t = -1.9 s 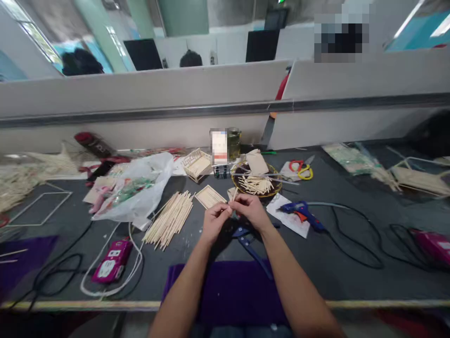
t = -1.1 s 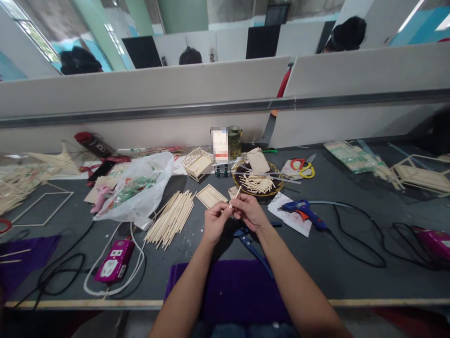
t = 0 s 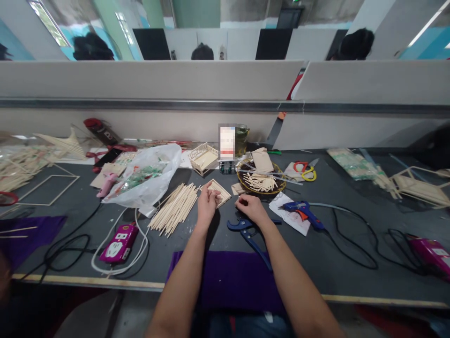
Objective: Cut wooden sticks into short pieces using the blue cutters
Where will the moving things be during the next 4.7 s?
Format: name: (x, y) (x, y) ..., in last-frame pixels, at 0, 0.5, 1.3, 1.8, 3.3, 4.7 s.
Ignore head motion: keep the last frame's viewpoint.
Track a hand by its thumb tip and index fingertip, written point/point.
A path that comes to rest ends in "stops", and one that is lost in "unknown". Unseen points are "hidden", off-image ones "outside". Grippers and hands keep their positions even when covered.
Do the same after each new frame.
thin wooden stick: (239, 199) (239, 199) (237, 197) (238, 195) (244, 193) (228, 205)
left hand: (217, 190)/(214, 183) (219, 197)/(220, 198) (216, 201)/(219, 203) (220, 195)/(221, 195) (229, 198)/(229, 197) (217, 191)/(218, 192)
right hand: (237, 203)/(239, 207) (237, 202)/(238, 205) (235, 202)/(235, 207) (236, 200)/(237, 205) (240, 193)/(241, 196) (232, 207)/(234, 209)

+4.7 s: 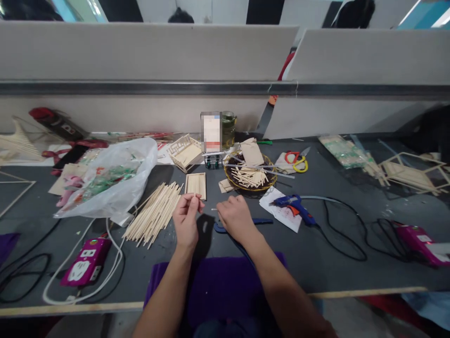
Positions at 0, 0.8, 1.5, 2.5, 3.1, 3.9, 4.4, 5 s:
thin wooden stick: (214, 208) (226, 199) (224, 198) (226, 199) (226, 200) (229, 199) (227, 200) (225, 204)
left hand: (197, 197)/(200, 197) (209, 197)/(211, 200) (223, 205)/(221, 212) (217, 203)/(219, 202) (219, 204)/(221, 203) (222, 206)/(223, 209) (224, 209)/(222, 213) (225, 213)/(221, 209)
right hand: (219, 210)/(221, 213) (222, 200)/(220, 203) (221, 202)/(219, 200) (226, 201)/(226, 204) (226, 201)/(224, 205) (223, 199)/(224, 202) (222, 202)/(225, 205) (219, 208)/(220, 210)

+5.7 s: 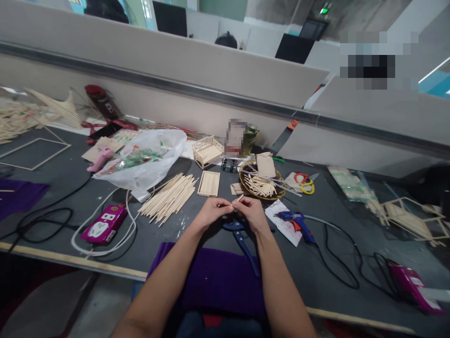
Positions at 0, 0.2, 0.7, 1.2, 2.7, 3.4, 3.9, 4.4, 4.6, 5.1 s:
blue cutters: (239, 232) (239, 232) (239, 232) (246, 197) (235, 218) (234, 218) (234, 213) (232, 207) stops
thin wooden stick: (238, 200) (238, 200) (234, 196) (210, 169) (232, 207) (232, 207) (234, 198) (229, 195) (229, 194) (219, 196)
left hand: (236, 208)/(233, 211) (238, 208)/(235, 212) (237, 202)/(234, 204) (216, 181)/(216, 182) (227, 208)/(227, 212) (227, 209)/(223, 215) (229, 206)/(224, 211) (225, 202)/(222, 205) (225, 201)/(222, 205) (223, 197)/(220, 201)
right hand: (234, 202)/(233, 206) (232, 202)/(232, 205) (241, 258)/(250, 219) (249, 215)/(248, 193) (243, 224)/(233, 201) (242, 224)/(232, 205) (236, 220)/(231, 215) (231, 216)/(232, 216) stops

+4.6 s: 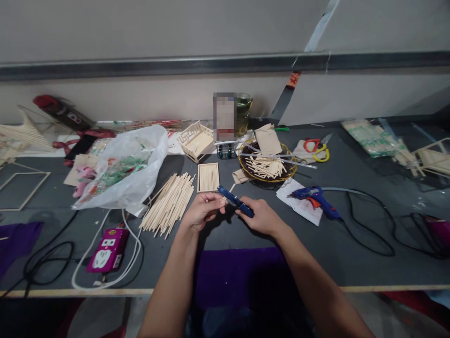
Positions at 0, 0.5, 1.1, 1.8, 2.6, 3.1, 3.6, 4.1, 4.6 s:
blue cutters: (237, 202) (235, 201) (232, 229) (234, 235) stops
thin wooden stick: (231, 191) (220, 195) hidden hidden hidden hidden hidden hidden hidden
short wooden stick piece: hidden hidden hidden hidden (243, 187) (226, 193) (226, 192) (236, 189) (237, 188)
left hand: (227, 201)/(226, 204) (224, 196)/(223, 200) (212, 187)/(213, 184) (203, 186)/(209, 181) (199, 185)/(203, 178) (198, 185)/(211, 175) (201, 184)/(216, 175) (213, 188)/(216, 187) (219, 193)/(218, 182)
right hand: (239, 212)/(239, 212) (237, 209)/(239, 211) (236, 215)/(237, 205) (245, 190)/(245, 190) (248, 190)/(247, 189) (225, 197)/(228, 197) (227, 198)/(228, 198) (238, 192)/(239, 191) (237, 190)/(235, 190)

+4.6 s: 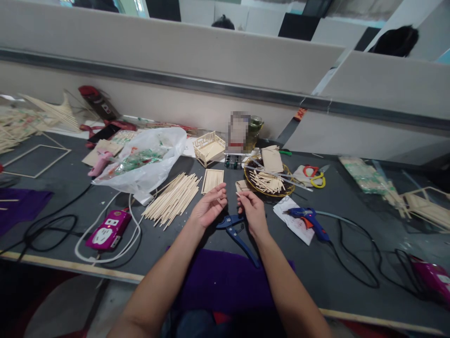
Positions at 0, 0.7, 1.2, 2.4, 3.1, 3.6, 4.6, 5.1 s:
bunch of short wooden stick pieces: (217, 200) (218, 201) (221, 195) (238, 201) stops
left hand: (223, 194)/(224, 185) (220, 192)/(220, 186) (230, 194)/(229, 189) (242, 210)/(241, 200) (242, 202)/(240, 207) stops
right hand: (239, 195)/(237, 195) (238, 196)/(236, 197) (245, 193)/(244, 193) (238, 198)/(238, 201) (237, 198)/(237, 200) (241, 198)/(242, 203) (239, 200)/(238, 204) (256, 189)/(252, 192)

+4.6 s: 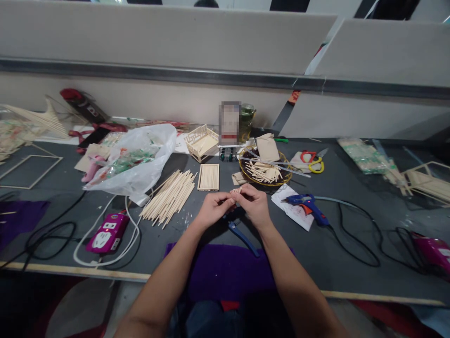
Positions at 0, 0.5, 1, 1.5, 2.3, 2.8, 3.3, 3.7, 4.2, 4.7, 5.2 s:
right hand: (233, 193)/(232, 197) (250, 181)/(247, 184) (253, 182)/(256, 194) (241, 194)/(237, 188) (244, 191)/(243, 196) (241, 193)/(239, 197) (251, 189)/(249, 193) (247, 188)/(239, 185) (236, 194)/(233, 194) stops

